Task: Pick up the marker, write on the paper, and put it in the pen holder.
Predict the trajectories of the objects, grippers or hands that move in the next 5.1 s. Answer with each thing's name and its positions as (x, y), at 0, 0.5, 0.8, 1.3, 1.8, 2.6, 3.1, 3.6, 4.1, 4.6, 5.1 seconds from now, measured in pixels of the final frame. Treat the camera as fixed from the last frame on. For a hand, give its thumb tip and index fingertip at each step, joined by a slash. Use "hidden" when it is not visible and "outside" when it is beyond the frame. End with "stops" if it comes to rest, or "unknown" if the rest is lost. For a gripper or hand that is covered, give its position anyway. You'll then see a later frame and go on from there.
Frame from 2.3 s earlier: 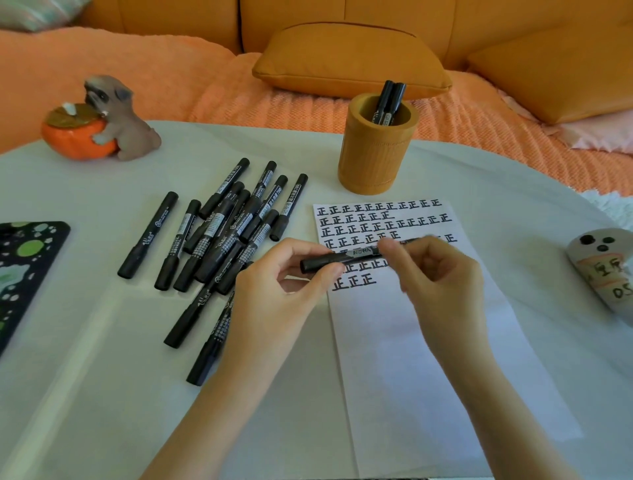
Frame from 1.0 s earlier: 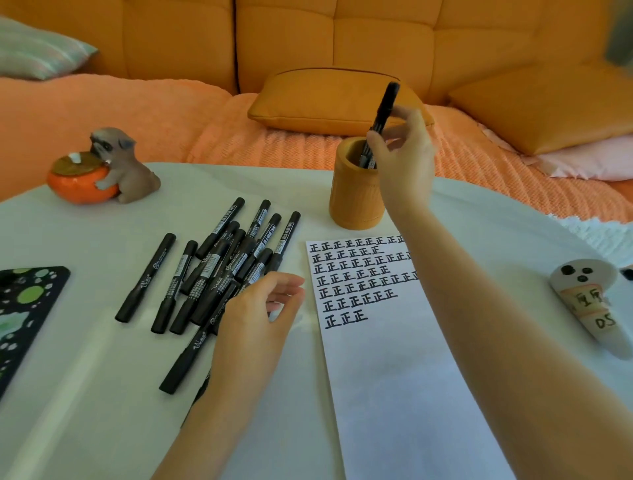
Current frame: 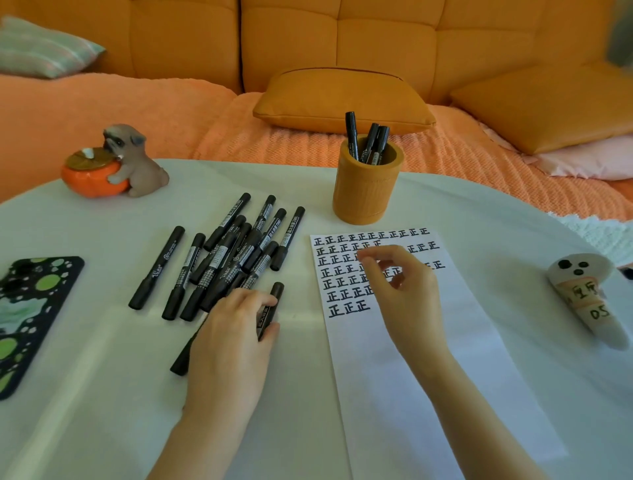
black marker: (265, 315) (312, 296) (333, 299) (345, 293) (352, 293) (447, 274) (428, 282) stops
left hand: (276, 319)/(275, 297) (313, 313)/(307, 280) (335, 321)/(322, 288) (335, 309)/(338, 312) (347, 305)/(353, 310) (338, 334)/(335, 314) (347, 353)/(355, 336) stops
right hand: (366, 259)/(356, 253) (321, 281)/(323, 297) (356, 266)/(348, 281) (362, 266)/(353, 284) (374, 261)/(363, 278) (404, 261)/(404, 273) (392, 275)/(400, 302) (384, 276)/(388, 299) (392, 277)/(398, 301) stops

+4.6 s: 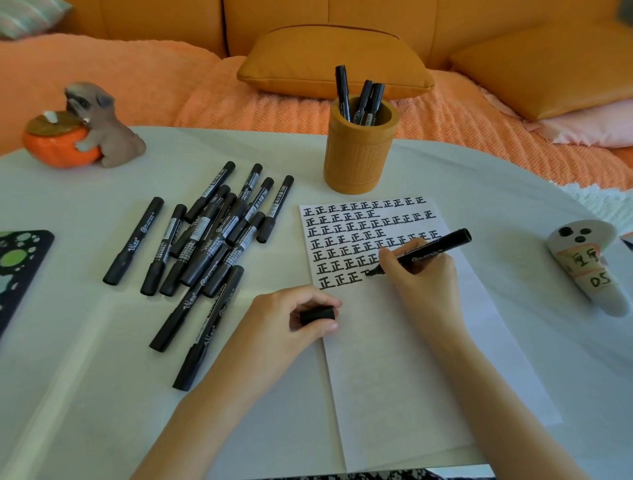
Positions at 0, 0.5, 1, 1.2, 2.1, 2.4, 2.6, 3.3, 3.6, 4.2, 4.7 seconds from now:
black marker: (419, 252) (421, 252) (422, 252) (417, 253) (418, 254) (417, 254) (423, 252) (433, 245) (408, 254) (374, 266) (374, 264)
left hand: (337, 324)/(345, 305) (337, 324)/(345, 308) (337, 324)/(345, 306) (338, 324)/(346, 306) (337, 324)/(345, 308) (338, 325)/(346, 306) (337, 326)/(345, 307) (340, 313)/(349, 296) (338, 297)/(326, 273) (350, 299)/(334, 288) (349, 295)/(341, 286)
right hand: (385, 250)/(392, 271) (387, 250)/(393, 272) (386, 250)/(395, 273) (381, 249)/(387, 273) (381, 252)/(388, 270) (381, 252)/(391, 269) (388, 252)/(398, 271) (393, 231)/(396, 263) (378, 234)/(386, 259) (352, 250)/(360, 281) (351, 252)/(369, 285)

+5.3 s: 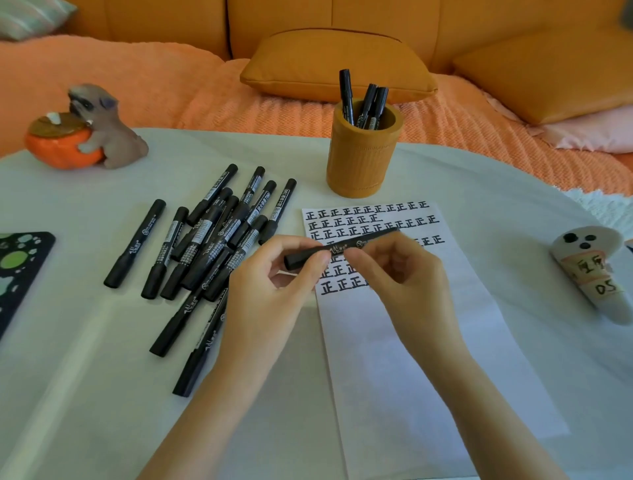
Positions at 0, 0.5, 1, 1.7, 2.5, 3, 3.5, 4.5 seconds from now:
black marker: (341, 247) (346, 221) (404, 43) (371, 99) stops
black marker: (206, 338) (206, 338) (206, 338) (215, 318) (226, 296) (247, 300) (307, 281) (334, 273)
left hand: (326, 256)/(326, 248) (342, 244)/(336, 229) (301, 237)/(313, 229) (295, 240)/(307, 231) (246, 292)/(247, 270) (263, 299)/(270, 270) (314, 294)/(303, 268) (330, 291)/(326, 306)
right hand: (346, 250)/(359, 267) (349, 232)/(352, 223) (402, 52)/outside (366, 107)/(389, 59) (345, 260)/(328, 251) (336, 263)/(320, 261) (329, 247)/(325, 267) (355, 234)/(345, 258)

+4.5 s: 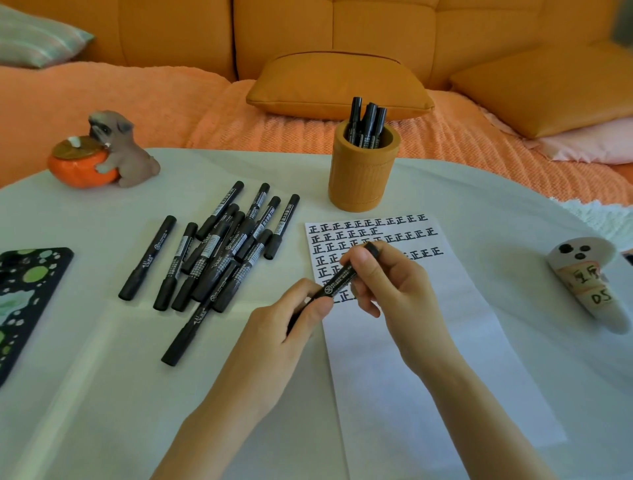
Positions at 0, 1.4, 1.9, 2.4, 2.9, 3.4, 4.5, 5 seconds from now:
black marker: (333, 285) (438, 266) (435, 269) stops
left hand: (332, 302)/(328, 316) (346, 327)/(345, 316) stops
right hand: (354, 248)/(346, 271) (401, 254)/(405, 272) (402, 257)/(407, 280) (399, 259)/(402, 281) (406, 258)/(410, 282) (406, 265)/(415, 283) stops

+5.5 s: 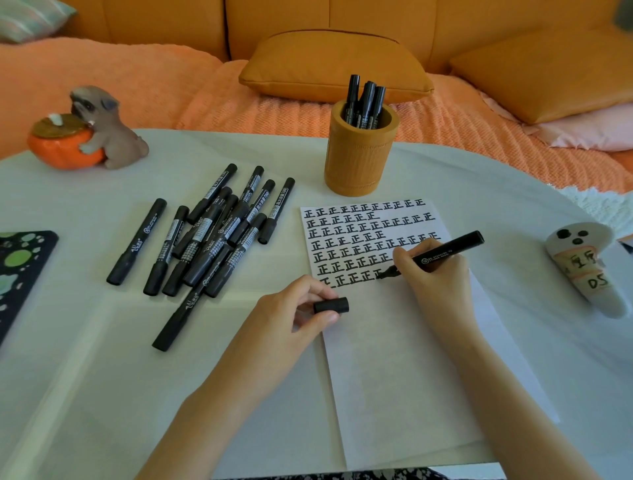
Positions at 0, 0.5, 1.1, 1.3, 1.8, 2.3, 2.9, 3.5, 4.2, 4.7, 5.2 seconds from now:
black marker: (432, 254) (439, 252) (448, 246) (429, 248) (390, 262) (376, 267) (348, 254) (330, 251) (400, 57) (375, 90) (372, 90)
left hand: (340, 312)/(341, 303) (340, 312)/(341, 303) (339, 309)/(339, 298) (334, 302)/(338, 288) (336, 296)/(338, 283) (336, 291)/(347, 283) (314, 267)/(321, 262) (310, 251)/(315, 251) (281, 240)/(292, 220) (281, 242)/(287, 230) (274, 242)/(285, 230)
right hand: (398, 250)/(405, 270) (407, 251)/(417, 270) (416, 223)/(416, 250) (403, 224)/(405, 250) (372, 243)/(385, 271) (360, 251)/(380, 283) (345, 230)/(343, 285) (335, 253)/(334, 240) (400, 66)/(439, 18) (374, 100)/(386, 51) (368, 104)/(376, 62)

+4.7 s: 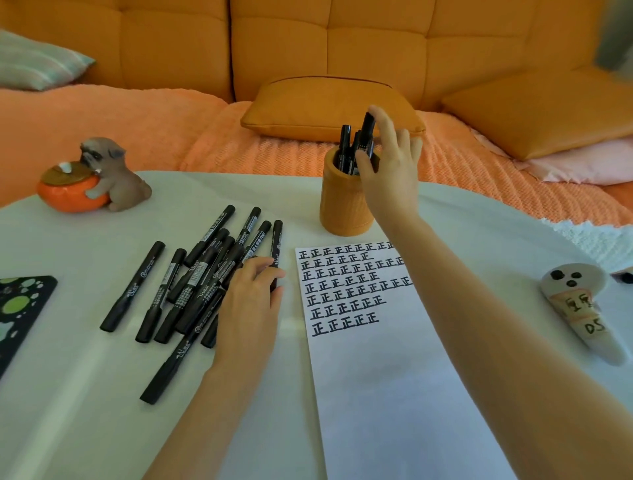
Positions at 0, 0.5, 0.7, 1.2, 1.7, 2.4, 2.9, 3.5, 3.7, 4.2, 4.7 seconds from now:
black marker: (275, 253) (281, 258) (283, 258) (286, 240) (346, 266) (370, 288) (370, 288) (444, 273) (442, 282) (440, 292) (435, 294)
left hand: (274, 285)/(281, 272) (268, 285)/(279, 273) (268, 284)/(280, 271) (270, 274)/(282, 256) (330, 292)/(328, 265) (354, 304)/(361, 312) (356, 305)/(360, 327) (336, 310)/(350, 296) (341, 320)/(336, 292) (322, 328)/(318, 313) (322, 329)/(317, 315)
right hand: (364, 150)/(374, 106) (359, 152)/(365, 115) (367, 159)/(367, 129) (374, 174)/(374, 161) (337, 249)/(343, 270) (358, 276)/(357, 295) (361, 275)/(359, 296) (434, 262)/(420, 269) (413, 267)/(410, 280) (406, 279)/(417, 305) (403, 281)/(410, 307)

